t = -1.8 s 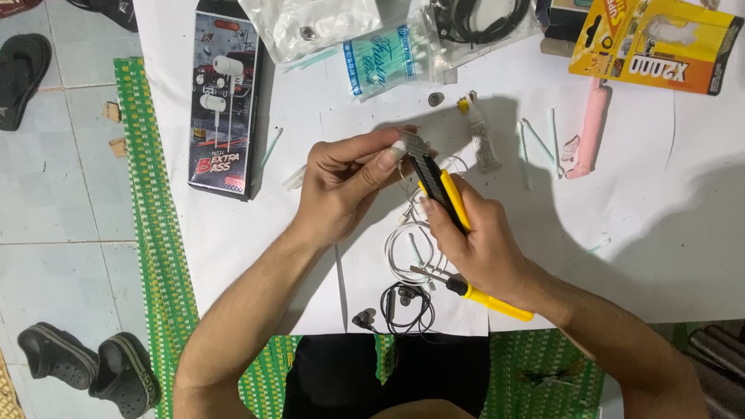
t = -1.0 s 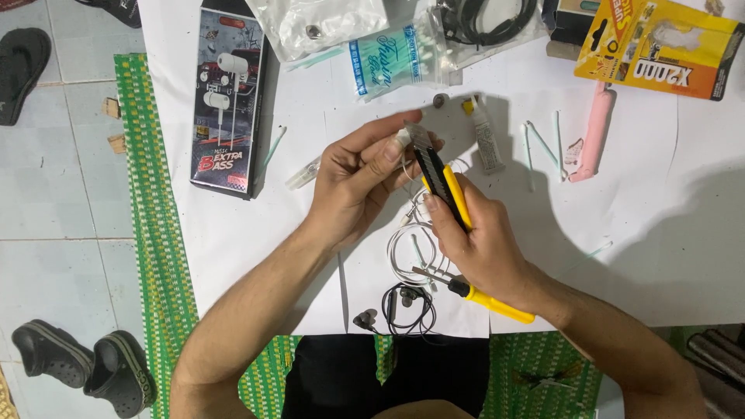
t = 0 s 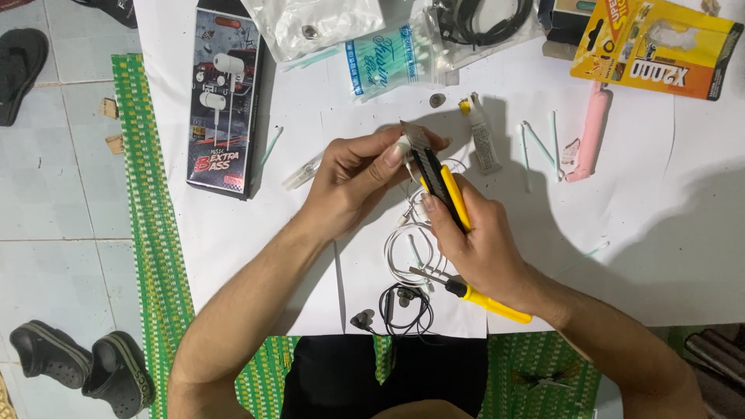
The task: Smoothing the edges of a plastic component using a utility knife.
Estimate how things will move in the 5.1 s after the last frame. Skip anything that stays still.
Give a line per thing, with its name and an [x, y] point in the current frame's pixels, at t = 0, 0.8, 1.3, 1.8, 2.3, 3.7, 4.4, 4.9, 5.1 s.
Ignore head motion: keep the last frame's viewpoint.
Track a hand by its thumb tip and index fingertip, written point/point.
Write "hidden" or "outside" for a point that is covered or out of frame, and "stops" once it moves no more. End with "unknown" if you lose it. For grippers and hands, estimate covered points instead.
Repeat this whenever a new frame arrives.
left hand: [401, 146]/[427, 128] [398, 148]/[421, 130] [405, 149]/[423, 131] [399, 138]/[426, 111] [395, 144]/[420, 125] [397, 144]/[426, 120] [395, 171]/[410, 147] [401, 170]/[418, 154] [403, 164]/[425, 142]
right hand: [428, 207]/[427, 196] [429, 208]/[427, 197] [428, 209]/[428, 198] [428, 204]/[427, 199] [427, 206]/[426, 204] [425, 205]/[425, 202] [422, 213]/[424, 210] stops

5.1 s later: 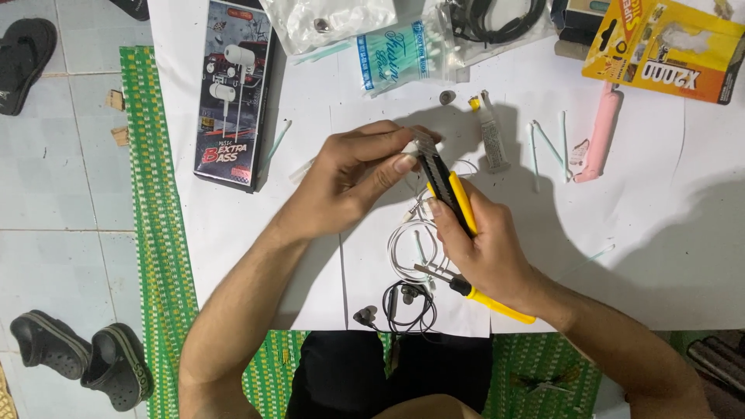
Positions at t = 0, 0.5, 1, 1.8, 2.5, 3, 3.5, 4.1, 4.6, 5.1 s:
left hand: [412, 163]/[435, 141] [409, 154]/[428, 134] [406, 154]/[426, 141] [406, 164]/[427, 147] [412, 160]/[435, 152] [402, 153]/[428, 137] [403, 147]/[428, 134] [408, 154]/[432, 142] [407, 157]/[427, 153] [417, 157]/[437, 148]
right hand: [434, 207]/[434, 212] [435, 206]/[434, 204] [435, 208]/[433, 201] [433, 210]/[435, 223] stops

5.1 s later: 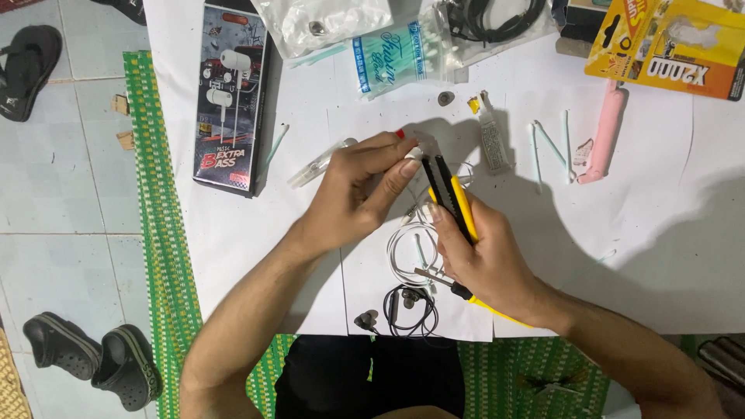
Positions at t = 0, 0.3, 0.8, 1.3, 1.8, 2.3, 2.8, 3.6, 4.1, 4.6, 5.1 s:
yellow and black utility knife: [448, 197] [450, 200] [447, 204] [443, 204] [444, 207] [442, 211] [443, 213] [446, 212] [447, 208] [446, 213] [442, 218]
white wired earbud: [413, 155] [416, 156] [411, 162] [403, 153] [406, 159] [399, 168] [399, 166] [406, 161] [406, 152] [402, 159] [389, 167]
left hand: [414, 164]/[434, 154] [414, 167]/[433, 142] [403, 171]/[428, 161] [397, 160]/[423, 143] [401, 171]/[424, 161] [398, 181]/[413, 187] [401, 176]/[419, 154] [395, 166]/[420, 146] [399, 157]/[427, 140] [398, 170]/[419, 151] [386, 181]/[407, 159]
right hand: [435, 211]/[436, 233] [438, 214]/[439, 234] [435, 216]/[440, 238] [434, 219]/[436, 236] [431, 224]/[434, 235] [427, 224]/[431, 235] [431, 220]/[441, 236] [433, 221]/[437, 223] [432, 221]/[435, 227] [431, 225]/[437, 236] [427, 227]/[436, 240]

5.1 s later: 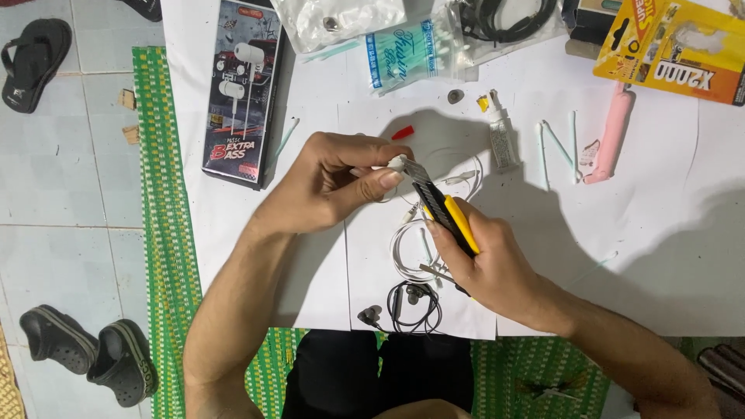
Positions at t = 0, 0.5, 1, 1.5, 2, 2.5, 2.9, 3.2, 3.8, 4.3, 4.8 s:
white wired earbud: [397, 163] [405, 155] [410, 156] [407, 169] [411, 175] [412, 173] [413, 171] [415, 167] stops
left hand: [394, 177]/[415, 155] [409, 168]/[427, 138] [401, 163]/[424, 146] [404, 183]/[417, 160] [409, 191]/[426, 167] [407, 183]/[424, 178] [408, 179]/[426, 168] [406, 175]/[430, 154] [405, 169]/[427, 149] [408, 175]/[424, 151] [416, 185]/[434, 169]
right hand: [431, 225]/[440, 238] [436, 221]/[440, 223] [436, 218]/[444, 222] [437, 223]/[447, 229] [437, 224]/[445, 228] [440, 221]/[443, 239] [442, 222]/[445, 240] [446, 216]/[449, 241] [442, 221]/[446, 238] [440, 220]/[446, 228] [442, 217]/[448, 232]

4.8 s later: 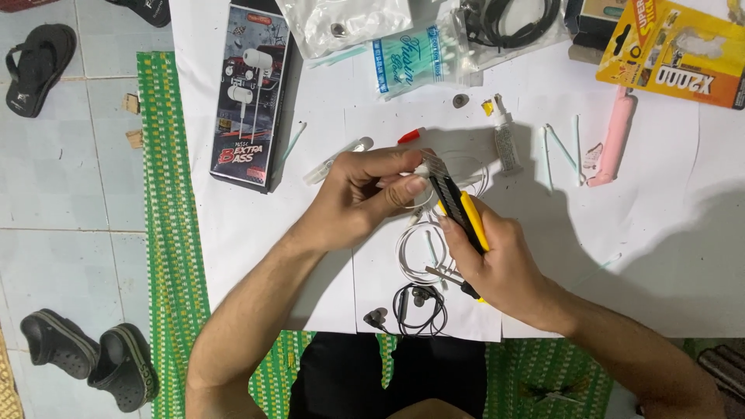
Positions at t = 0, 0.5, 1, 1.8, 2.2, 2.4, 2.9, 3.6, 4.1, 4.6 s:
yellow and black utility knife: [456, 209] [461, 203] [461, 201] [455, 206] [457, 206] [456, 206] [458, 208] [456, 207] [457, 198] [470, 190]
white wired earbud: [421, 170] [426, 160] [416, 159] [419, 166] [420, 167] [417, 167] [418, 161] [413, 168] [412, 153] [410, 169]
left hand: [421, 190]/[439, 173] [419, 168]/[439, 153] [417, 159]/[443, 142] [414, 169]/[435, 182] [412, 173]/[431, 185] [410, 169]/[429, 181] [408, 168]/[427, 182] [411, 177]/[425, 195] [405, 160]/[430, 165] [401, 157]/[423, 127]
right hand: [446, 221]/[452, 236] [448, 214]/[452, 234] [446, 219]/[446, 224] [442, 222]/[446, 239] [444, 223]/[448, 242] [443, 224]/[448, 241] [445, 223]/[445, 235] [446, 237]/[449, 259] [445, 217]/[456, 250] [457, 210]/[461, 243]

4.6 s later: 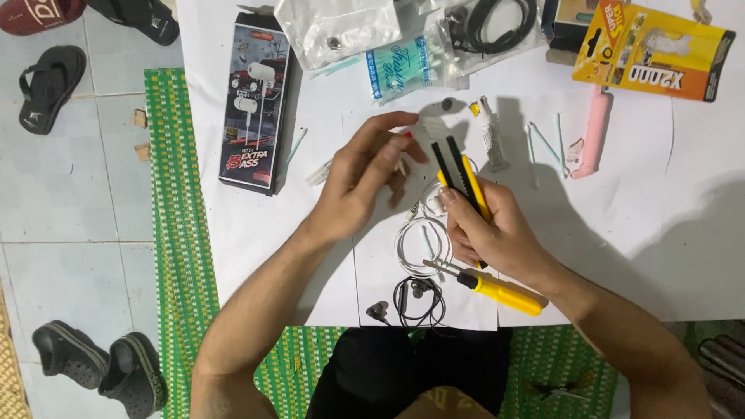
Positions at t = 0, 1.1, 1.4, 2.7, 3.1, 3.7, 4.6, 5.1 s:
yellow and black utility knife: [458, 177] [487, 176] [513, 154] [431, 79] [415, 115] [396, 170] [380, 152] [433, 183]
white wired earbud: [402, 157] [448, 195] [469, 177] [378, 58] [369, 110] [360, 165] [345, 148] [395, 187]
left hand: [393, 146]/[413, 120] [290, 355]/[261, 355] [273, 344]/[273, 372] unknown
right hand: [446, 196]/[451, 226] [462, 213]/[453, 191] [481, 195]/[470, 183] [394, 94]/[399, 104] [374, 101]/[381, 106] [374, 187]/[377, 190] [364, 160]/[367, 165] [407, 200]/[406, 198]

